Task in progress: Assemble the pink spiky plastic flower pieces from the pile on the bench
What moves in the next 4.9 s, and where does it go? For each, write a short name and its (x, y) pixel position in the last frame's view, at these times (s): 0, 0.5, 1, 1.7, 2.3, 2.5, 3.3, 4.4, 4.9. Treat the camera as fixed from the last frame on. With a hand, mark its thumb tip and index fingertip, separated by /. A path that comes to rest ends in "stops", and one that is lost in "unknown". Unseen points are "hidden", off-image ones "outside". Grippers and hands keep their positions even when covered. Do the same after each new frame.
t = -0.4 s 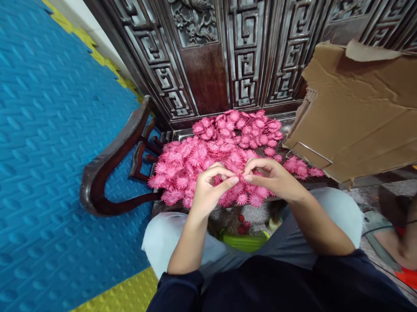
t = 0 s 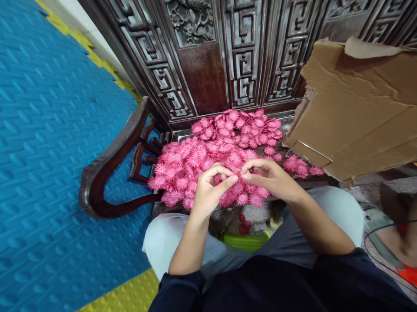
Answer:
stack of pink spiky flower pieces: (238, 172) (235, 169) (235, 166) (239, 156) (230, 163) (227, 165) (233, 162) stops
left hand: (238, 177)/(234, 178) (231, 171)/(232, 175) (227, 169)/(233, 174) (184, 154)/(184, 152) (191, 157)/(197, 154) (201, 161)/(204, 159) (225, 166)/(224, 171) (236, 169)/(234, 166) (234, 169)/(233, 169)
right hand: (242, 178)/(241, 178) (239, 173)/(239, 176) (240, 172)/(240, 174) (249, 159)/(252, 161) (240, 165)/(241, 167) (239, 167)/(239, 168) (239, 167)/(240, 169) (237, 169)/(237, 170) (236, 169)/(236, 171)

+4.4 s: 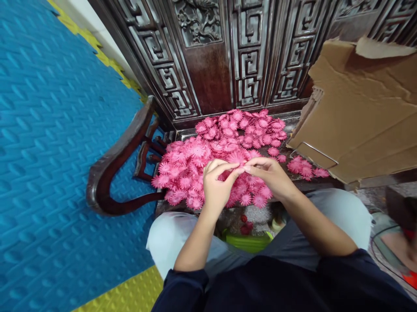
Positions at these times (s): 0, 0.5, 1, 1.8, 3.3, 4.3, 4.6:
left hand: (242, 169)/(240, 166) (240, 168)/(239, 169) (239, 171)/(239, 172) (192, 156)/(196, 157) (242, 171)/(240, 173) (230, 165)/(233, 169) (199, 156)/(204, 163)
right hand: (243, 169)/(243, 170) (242, 169)/(242, 171) (241, 174)/(242, 174) (251, 162)/(251, 164) (243, 172)/(244, 174) (248, 165)/(249, 167) (253, 160)/(255, 165)

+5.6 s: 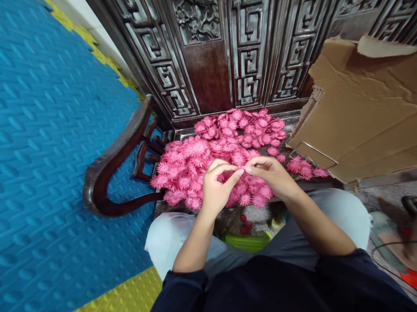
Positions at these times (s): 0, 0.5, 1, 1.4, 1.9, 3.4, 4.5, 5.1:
stack of pink spiky flower pieces: (240, 162) (239, 161) (255, 157) (240, 158) (239, 161) (241, 162) (260, 147) (240, 158)
left hand: (242, 170)/(240, 171) (228, 165)/(228, 170) (177, 153)/(177, 154) (219, 159)/(220, 159) (242, 168)/(236, 171) (239, 168)/(239, 171) (181, 152)/(181, 153) (230, 164)/(231, 163)
right hand: (243, 170)/(244, 171) (248, 164)/(248, 167) (264, 150)/(266, 157) (247, 161)/(247, 165) (243, 168)/(243, 170) (244, 169)/(245, 172) (270, 146)/(271, 153) (246, 164)/(248, 166)

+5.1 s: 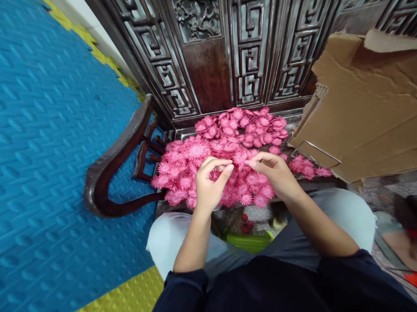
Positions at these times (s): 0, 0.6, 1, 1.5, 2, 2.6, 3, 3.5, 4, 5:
stack of pink spiky flower pieces: (242, 159) (241, 161) (237, 166) (240, 163) (240, 162) (240, 164) (252, 158) (243, 160) (242, 161) hidden
pink spiky flower piece: hidden hidden hidden hidden hidden (231, 167) (179, 157) hidden hidden hidden
left hand: (231, 165)/(232, 164) (241, 172)/(239, 171) (228, 166)/(229, 174) (239, 171)/(238, 172) (237, 169)/(238, 171) (223, 167)/(224, 172) (179, 163)/(181, 166) (192, 154)/(193, 151) (243, 177)/(240, 171) (152, 169)/(162, 165)
right hand: (248, 164)/(250, 166) (242, 174)/(241, 174) (245, 169)/(246, 171) (245, 171)/(246, 172) (245, 171)/(246, 172) (247, 168)/(249, 170) (263, 155)/(263, 157) (252, 160)/(252, 162) (247, 165)/(249, 167) unknown

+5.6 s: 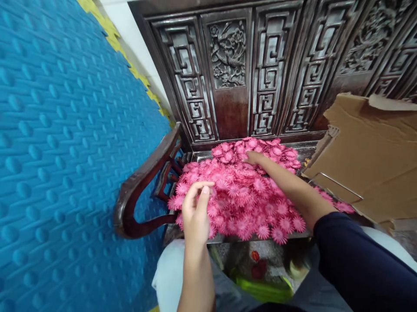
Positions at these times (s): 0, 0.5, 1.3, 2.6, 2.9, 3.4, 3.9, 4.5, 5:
stack of pink spiky flower pieces: hidden hidden (262, 179) (276, 195) (283, 199) (276, 197) (271, 198) (274, 195) (272, 186)
left hand: (207, 187)/(213, 186) (223, 185)/(228, 186) (264, 192)/(256, 176) (281, 207)/(278, 201) (286, 208)/(280, 205) (274, 200)/(271, 206) (263, 197)/(263, 200) (223, 189)/(225, 193) (231, 180)/(227, 178)
right hand: (243, 162)/(246, 156) (241, 160)/(246, 154) (277, 181)/(269, 180) (281, 203)/(279, 205) (288, 206)/(286, 207) (287, 204)/(283, 207) (275, 205)/(274, 202) (283, 200)/(283, 201) (281, 190)/(281, 194)

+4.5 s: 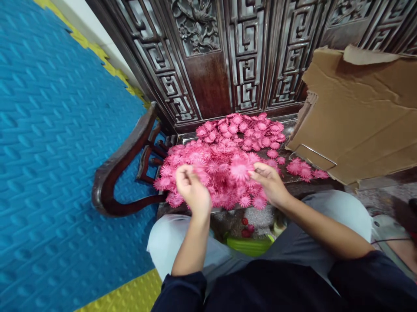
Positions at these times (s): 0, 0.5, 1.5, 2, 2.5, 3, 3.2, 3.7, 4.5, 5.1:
stack of pink spiky flower pieces: (241, 169) (242, 161) (240, 165) (240, 167) (239, 168) (241, 169) (243, 167) (247, 160) (241, 165) (241, 165)
pink spiky flower piece: hidden hidden hidden hidden hidden hidden (233, 169) (178, 153) hidden hidden
left hand: (187, 166)/(192, 171) (206, 158)/(203, 157) (246, 174)/(242, 170) (236, 173)/(237, 173) (236, 171)/(235, 173) (236, 173)/(233, 174) (228, 169)/(226, 172) (185, 157)/(185, 159) (243, 172)/(241, 173) (238, 170)/(238, 172)
right hand: (248, 172)/(250, 174) (249, 164)/(252, 168) (245, 171)/(249, 171) (243, 175)/(246, 172) (245, 172)/(247, 173) (248, 173)/(252, 175) (251, 169)/(254, 172) (256, 162)/(257, 166) (246, 168)/(247, 171) (245, 170)/(247, 171)

